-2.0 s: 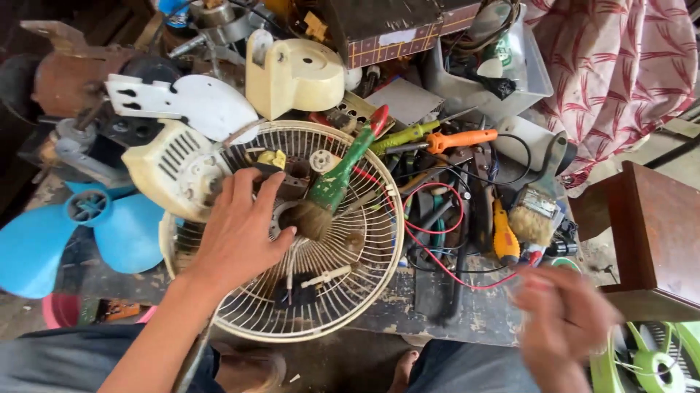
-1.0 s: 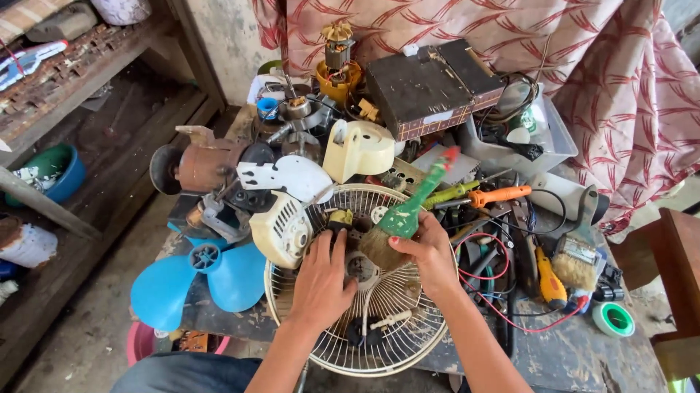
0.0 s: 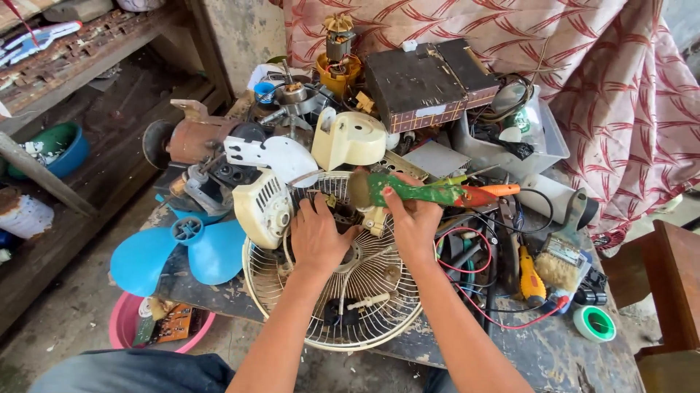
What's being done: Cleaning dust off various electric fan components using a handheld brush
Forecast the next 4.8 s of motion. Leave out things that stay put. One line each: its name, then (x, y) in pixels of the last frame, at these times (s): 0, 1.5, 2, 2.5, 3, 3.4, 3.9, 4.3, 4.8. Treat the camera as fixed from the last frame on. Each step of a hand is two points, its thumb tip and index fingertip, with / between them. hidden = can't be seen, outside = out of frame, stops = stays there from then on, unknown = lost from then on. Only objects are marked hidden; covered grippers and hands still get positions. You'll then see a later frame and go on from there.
green brush with red handle tip: (418, 193) (383, 223) (405, 217) (393, 219) (384, 220) (378, 229) (370, 235) (374, 226) (376, 224)
right hand: (385, 191)/(389, 178) (361, 212)/(363, 194) (366, 212)/(366, 195) (368, 210)/(369, 194) (365, 213)/(364, 199) (357, 211)/(354, 199) (354, 218)/(356, 205) (362, 216)/(360, 203) (363, 217)/(362, 202)

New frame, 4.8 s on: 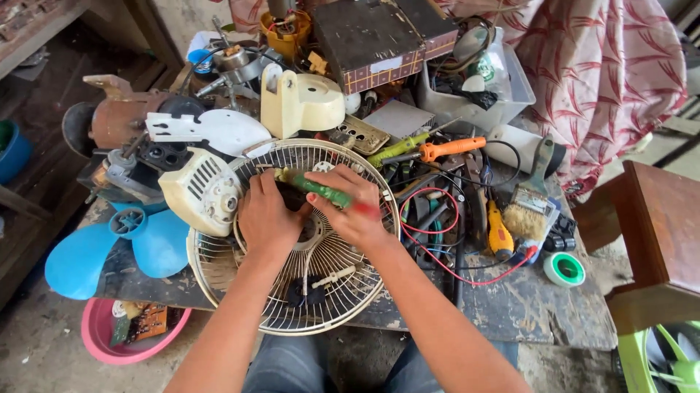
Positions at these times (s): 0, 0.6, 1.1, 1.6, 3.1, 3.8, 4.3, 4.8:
green brush with red handle tip: (328, 194) (353, 175) (359, 177) (352, 184) (321, 194) (331, 187) (360, 176) (344, 179)
left hand: (310, 200)/(272, 171) (310, 202)/(270, 171) (310, 205)/(271, 171) (310, 204)/(272, 174) (310, 220)/(276, 178) (315, 205)/(277, 171) stops
right hand: (311, 187)/(307, 171) (328, 170)/(328, 154) (330, 168)/(332, 152) (327, 177)/(328, 159) (299, 186)/(297, 171) (309, 177)/(304, 164) (316, 176)/(316, 162) (318, 178)/(317, 163)

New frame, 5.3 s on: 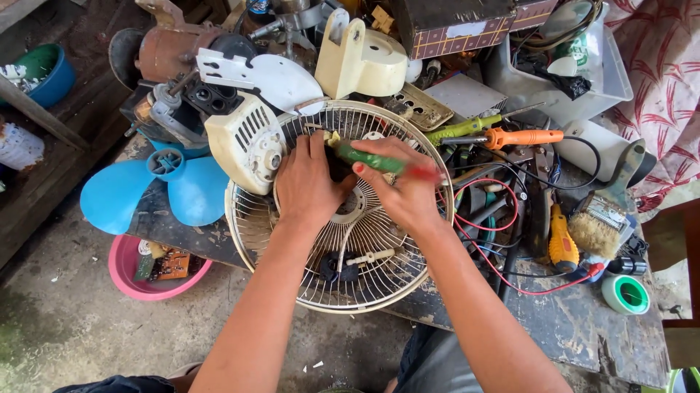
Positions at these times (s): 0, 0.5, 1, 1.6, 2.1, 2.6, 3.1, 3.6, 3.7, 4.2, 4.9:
green brush with red handle tip: (383, 163) (428, 144) (419, 156) (426, 168) (447, 181) (421, 183) (436, 182) (457, 173) (419, 188) (416, 188) (476, 177)
left hand: (356, 179)/(321, 136) (353, 181)/(319, 136) (329, 203)/(320, 158) (348, 248)/(341, 246) (315, 218)/(328, 222) (327, 224)/(336, 235) (329, 228)/(339, 231) (331, 249)/(343, 248) (327, 258)/(336, 253) (321, 261)/(322, 270) (362, 248)/(363, 238)
right hand: (358, 160)/(357, 145) (380, 147)/(377, 135) (394, 165)/(391, 157) (393, 178)/(390, 171) (408, 174)/(406, 160) (397, 181)/(396, 169) (390, 183)/(389, 176) (409, 175)/(407, 170) (391, 190)/(387, 186) (382, 202)/(383, 194) (438, 169)/(435, 166)

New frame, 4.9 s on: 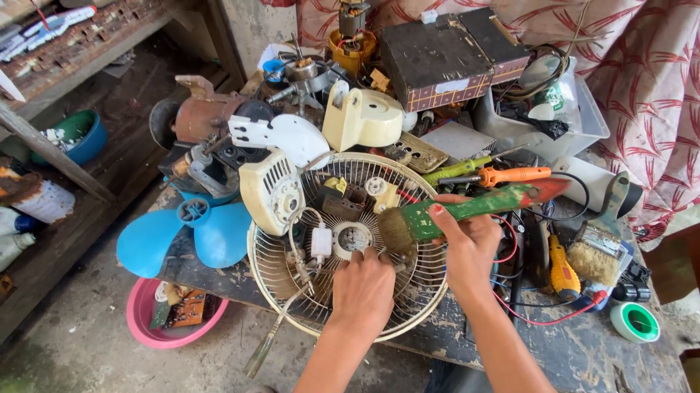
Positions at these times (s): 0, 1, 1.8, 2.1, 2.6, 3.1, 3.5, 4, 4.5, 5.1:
green brush with red handle tip: (470, 210) (448, 210) (449, 208) (449, 210) (447, 213) (444, 218) (441, 219) (446, 197) (411, 216) (420, 210)
cream vented motor cover: (272, 194) (272, 194) (272, 194) (271, 190) (275, 192) (288, 197) (288, 193) (304, 210) stops
left hand: (372, 281)/(373, 271) (226, 228)/(221, 230) (305, 258)/(313, 228) (302, 253)/(302, 247) (253, 262)/(271, 254) (278, 258)/(283, 262) (300, 252)/(289, 249) (326, 268)/(309, 237) (333, 264)/(324, 242) (341, 262)/(328, 235)
right hand: (436, 204)/(433, 201) (420, 208)/(418, 201) (422, 210)/(420, 204) (417, 209)/(414, 212) (414, 212)/(411, 215) (412, 216)/(408, 217) (414, 220)/(413, 216) (432, 195)/(426, 194) (385, 226)/(385, 205) (386, 221)/(393, 197)

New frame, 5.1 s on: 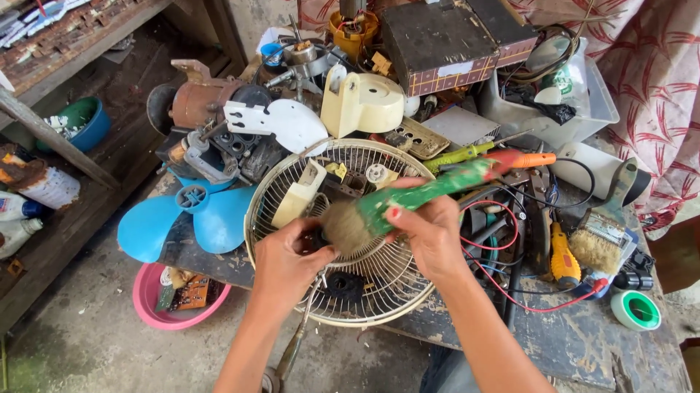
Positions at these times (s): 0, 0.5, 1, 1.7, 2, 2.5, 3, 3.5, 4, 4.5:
green brush with red handle tip: (418, 196) (427, 195) (441, 198) (437, 200) (449, 197) (411, 205) (449, 199) (446, 204) stops
black round knob: (313, 237) (325, 238) (322, 241) (319, 241) (328, 236) (321, 250) (274, 234) (232, 206) (239, 198) (239, 198)
left hand: (338, 249)/(326, 221) (333, 256)/(327, 227) (315, 226)/(324, 242) (308, 227)/(319, 247) (321, 237)/(325, 237) (334, 260)/(321, 237) (289, 248)/(268, 224) (233, 209)/(212, 188) (274, 252)/(294, 238) (270, 254)/(282, 252)
right hand: (384, 208)/(391, 184) (388, 205)/(394, 184) (399, 209)/(406, 187) (397, 210)/(402, 193) (410, 205)/(417, 186) (384, 214)/(381, 199) (404, 202)/(410, 186) (402, 206)/(407, 192) stops

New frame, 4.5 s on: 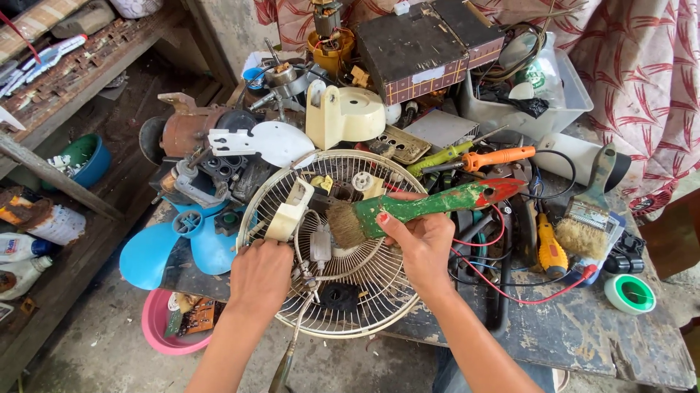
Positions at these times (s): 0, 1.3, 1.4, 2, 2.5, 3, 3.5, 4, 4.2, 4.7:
green brush with red handle tip: (422, 207) (391, 204) (405, 198) (403, 198) (382, 215) (407, 199) (390, 210) (388, 210) (390, 213) (396, 205)
left hand: (265, 271)/(277, 267) (303, 262)/(305, 238) (305, 262)/(310, 236) (313, 266)/(314, 241) (305, 260)/(304, 237) (302, 253)/(302, 230) (300, 251)/(302, 235) (298, 253)/(294, 238) (300, 254)/(290, 247) (300, 255)/(299, 235)
right hand: (382, 215)/(388, 201) (357, 220)/(356, 204) (368, 212)/(368, 198) (364, 212)/(366, 197) (363, 224)/(360, 207) (368, 212)/(369, 197) (368, 221)/(368, 202) (358, 226)/(358, 211) (364, 225)/(362, 207) (363, 221)/(363, 206)

